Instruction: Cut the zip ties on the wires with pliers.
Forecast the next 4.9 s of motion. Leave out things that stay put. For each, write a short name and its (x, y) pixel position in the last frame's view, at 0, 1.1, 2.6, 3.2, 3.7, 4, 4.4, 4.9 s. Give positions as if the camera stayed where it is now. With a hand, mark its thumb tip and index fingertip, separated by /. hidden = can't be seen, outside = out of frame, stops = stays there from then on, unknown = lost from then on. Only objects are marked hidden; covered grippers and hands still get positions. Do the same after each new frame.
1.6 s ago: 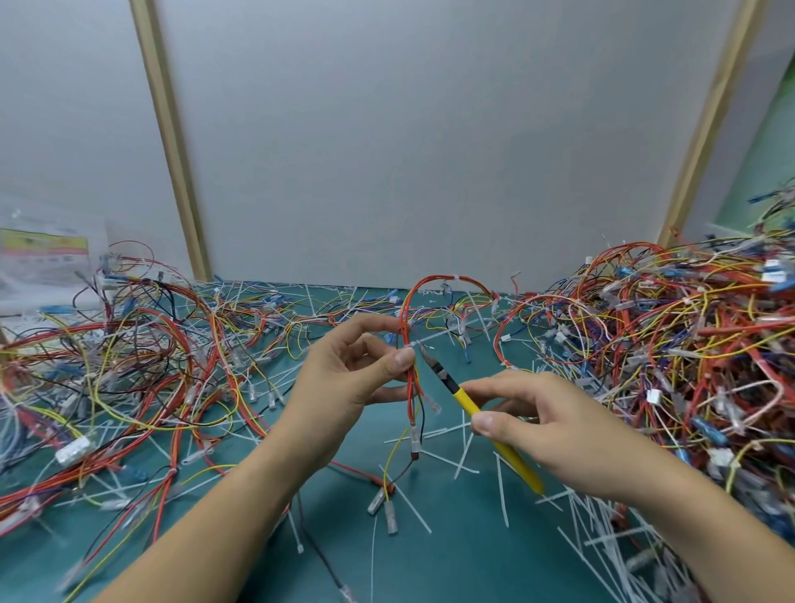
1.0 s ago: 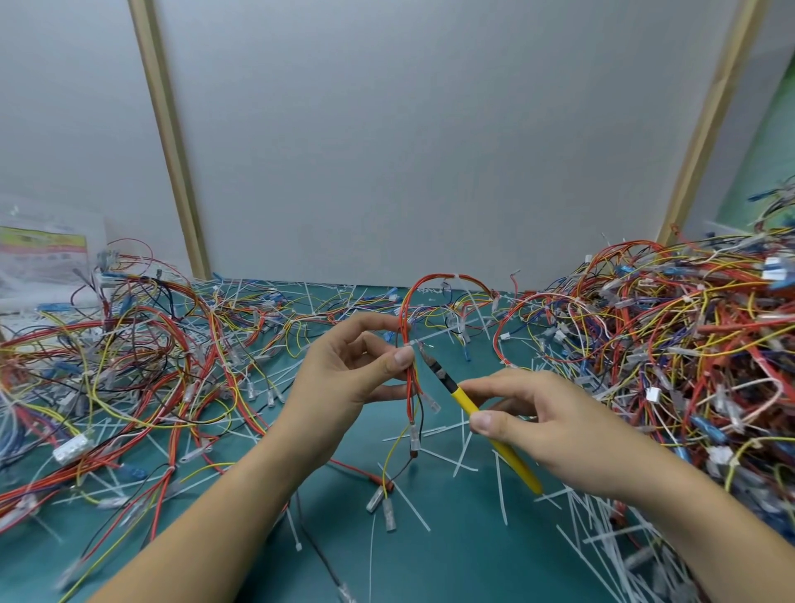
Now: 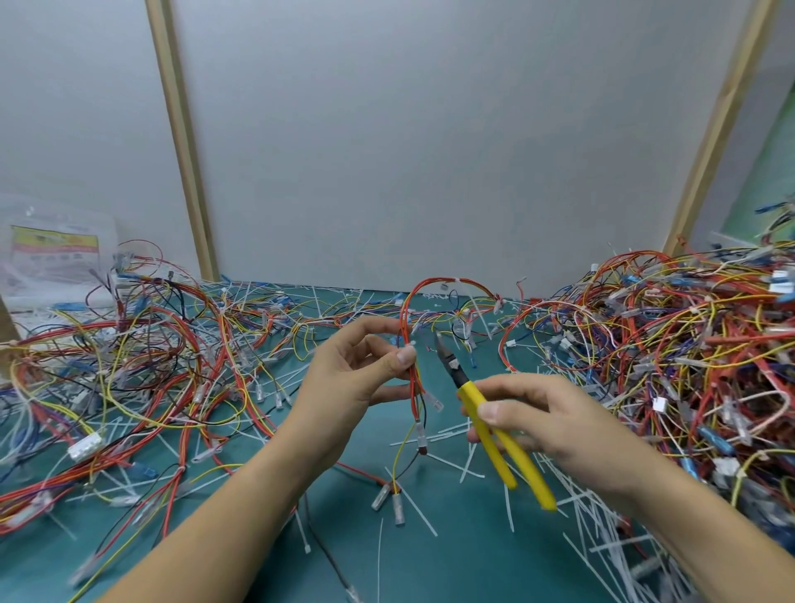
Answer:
yellow-handled cutting pliers: (477, 404) (516, 372) (507, 411) (507, 414) (509, 415) (530, 384) (546, 373) (499, 407)
red and yellow wire harness: (411, 361) (454, 412) (451, 388) (458, 393) (460, 393) (452, 391) (505, 415) (456, 405)
left hand: (412, 352)/(410, 335) (446, 349)/(473, 387) (450, 375)/(450, 354) (458, 382)/(451, 359) (460, 383)/(454, 357) (455, 380)/(446, 359) (482, 466)/(493, 458) (464, 378)/(464, 354)
right hand: (474, 406)/(460, 401) (483, 384)/(472, 369) (475, 424)/(519, 435) (468, 421)/(511, 435) (466, 411)/(512, 434) (480, 383)/(503, 404) (494, 364)/(493, 374) (450, 409)/(447, 403)

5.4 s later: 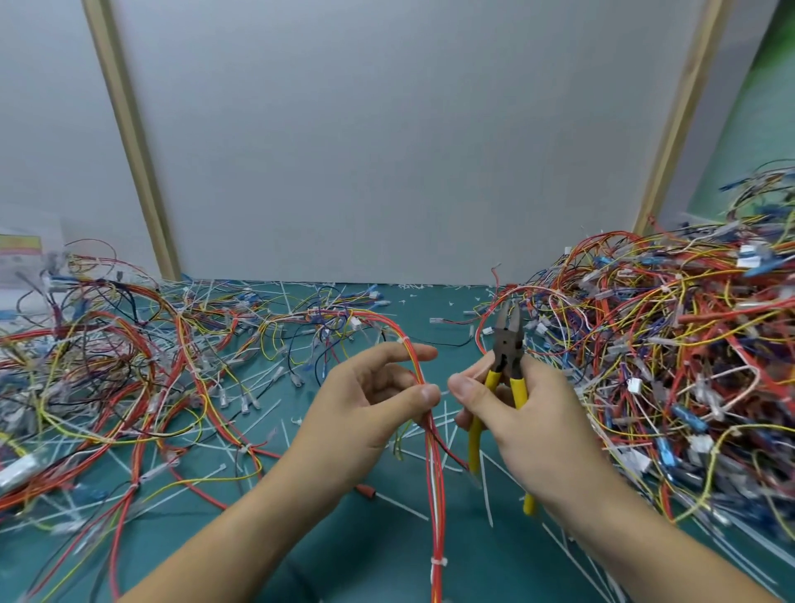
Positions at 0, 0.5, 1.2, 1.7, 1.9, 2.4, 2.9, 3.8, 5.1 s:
yellow-handled cutting pliers: (506, 379) (503, 384) (488, 405) (488, 408) (488, 407) (488, 407) (489, 408) (522, 367) (539, 352)
red and yellow wire harness: (426, 404) (412, 383) (431, 394) (433, 394) (437, 400) (438, 400) (439, 401) (441, 393) (505, 377)
left hand: (435, 392)/(439, 358) (409, 370)/(399, 309) (430, 377)/(414, 305) (431, 380)/(415, 306) (439, 386)/(423, 310) (439, 386)/(423, 311) (438, 385)/(423, 312) (425, 432)/(469, 384) (366, 333)/(372, 343)
right hand: (453, 376)/(462, 386) (457, 376)/(488, 407) (459, 410)/(496, 421) (456, 411)/(502, 429) (457, 408)/(506, 430) (455, 408)/(509, 430) (456, 406)/(506, 431) (455, 361)/(461, 360) (493, 340)/(487, 341)

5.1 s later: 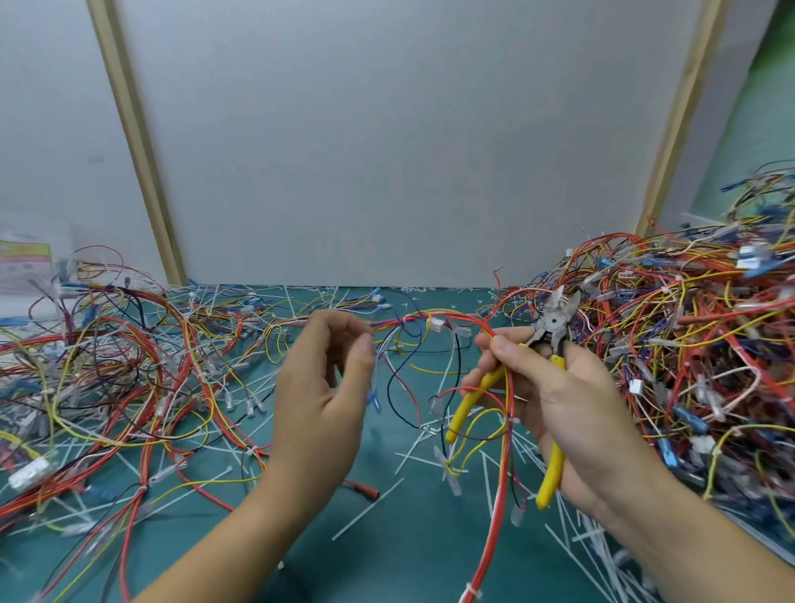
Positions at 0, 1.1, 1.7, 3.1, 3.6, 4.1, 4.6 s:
yellow-handled cutting pliers: (540, 354) (519, 370) (515, 364) (559, 343) (494, 401) (485, 414) (485, 415)
red and yellow wire harness: (507, 379) (392, 400) (426, 399) (427, 415) (430, 411) (442, 412) (446, 416)
left hand: (370, 336)/(375, 346) (403, 359)/(426, 376) (392, 320)/(364, 388) (436, 383)/(437, 347) (436, 376)/(427, 338) (440, 378)/(437, 335) (446, 383)/(441, 341)
right hand: (494, 342)/(488, 344) (458, 367)/(455, 362) (467, 364)/(469, 374) (498, 338)/(521, 326) (451, 415)/(486, 427) (446, 416)/(486, 430) (440, 409)/(479, 426)

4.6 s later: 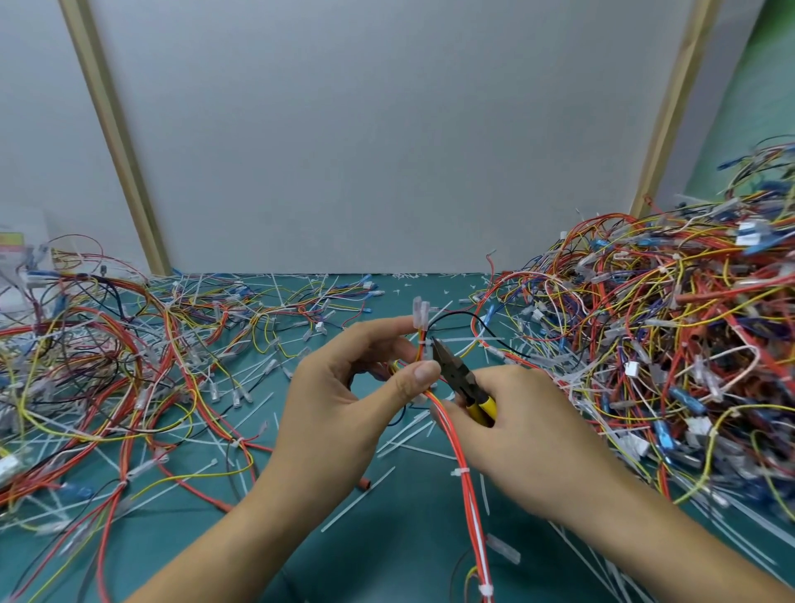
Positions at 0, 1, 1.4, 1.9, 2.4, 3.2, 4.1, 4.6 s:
yellow-handled cutting pliers: (477, 400) (513, 350) (506, 353) (500, 360) (554, 325) (482, 410) (481, 408) (522, 354)
red and yellow wire harness: (436, 403) (432, 431) (421, 406) (414, 409) (412, 390) (429, 400) (432, 402) (394, 386)
left hand: (435, 368)/(430, 324) (436, 391)/(468, 375) (402, 353)/(412, 382) (416, 381)/(379, 353) (413, 365)/(386, 295) (429, 372)/(398, 283) (433, 374)/(403, 288) (393, 355)/(363, 275)
right hand: (430, 395)/(471, 412) (457, 350)/(461, 363) (460, 352)/(463, 371) (457, 361)/(464, 372) (500, 304)/(519, 323) (448, 420)/(478, 425) (446, 409)/(472, 430) (464, 347)/(483, 369)

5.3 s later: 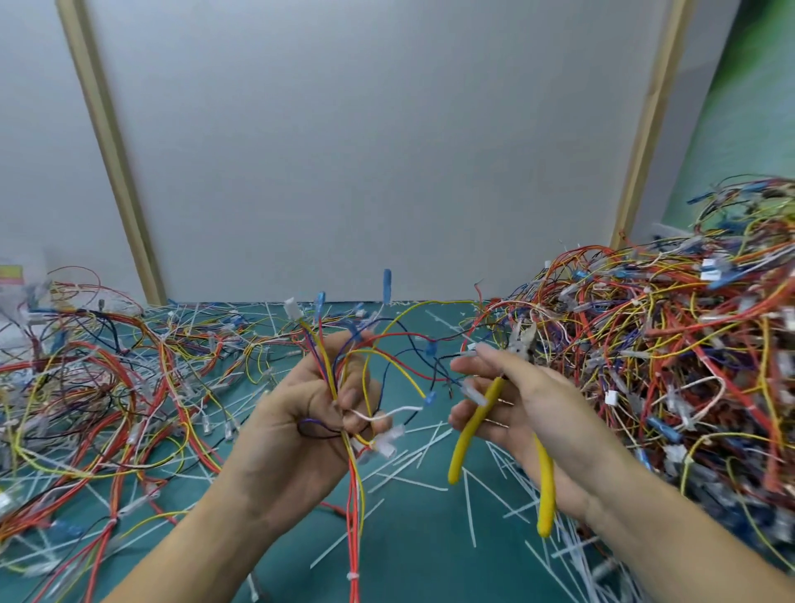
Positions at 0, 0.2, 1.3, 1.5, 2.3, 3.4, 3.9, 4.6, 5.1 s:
yellow-handled cutting pliers: (512, 385) (533, 379) (479, 412) (478, 409) (486, 399) (461, 434) (461, 435) (460, 415) (479, 403)
red and yellow wire harness: (344, 429) (366, 453) (369, 436) (391, 452) (387, 438) (354, 441) (358, 450) (338, 450) (346, 447)
left hand: (346, 427)/(371, 360) (364, 462)/(427, 411) (405, 400)/(406, 361) (405, 408)/(409, 404) (401, 391)/(384, 413) (354, 374)/(358, 393) (363, 371)/(372, 380) (338, 352)/(338, 352) (363, 389)/(357, 338)
right hand: (474, 347)/(451, 373) (517, 326)/(476, 346) (432, 397)/(416, 400) (429, 404)/(422, 405) (443, 381)/(440, 398) (418, 433)/(436, 436) (411, 430)/(439, 458) (449, 430)/(428, 421) (455, 389)/(460, 380)

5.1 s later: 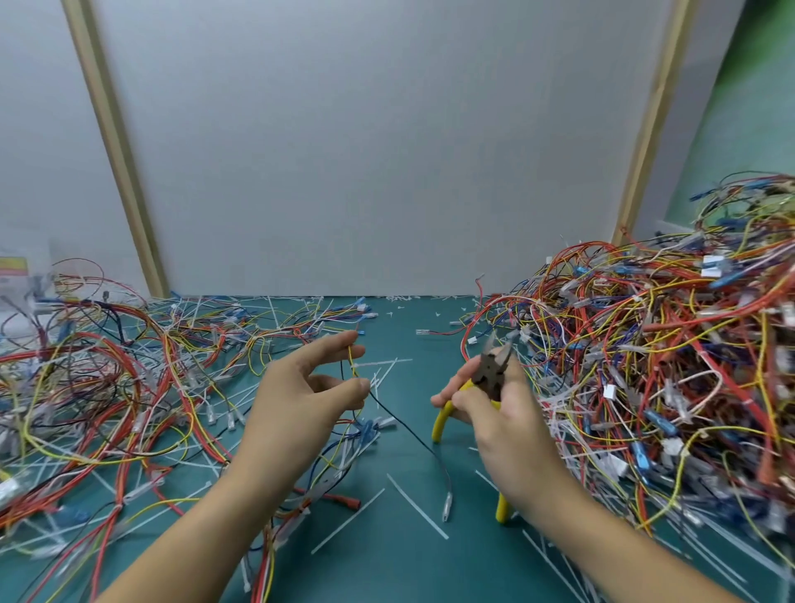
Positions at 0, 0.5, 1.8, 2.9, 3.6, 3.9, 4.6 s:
yellow-handled cutting pliers: (479, 395) (443, 416) (427, 420) (429, 419) stops
red and yellow wire harness: (348, 438) (342, 440) (338, 461) stops
left hand: (365, 381)/(359, 331) (333, 373)/(348, 332) (377, 369)/(380, 306) (378, 368)/(381, 306) (381, 373)/(386, 313) stops
right hand: (456, 382)/(461, 372) (427, 429)/(409, 414) (405, 420)/(422, 467) (406, 417)/(434, 460) (404, 415)/(438, 459) (404, 415)/(435, 459) (411, 412)/(448, 469)

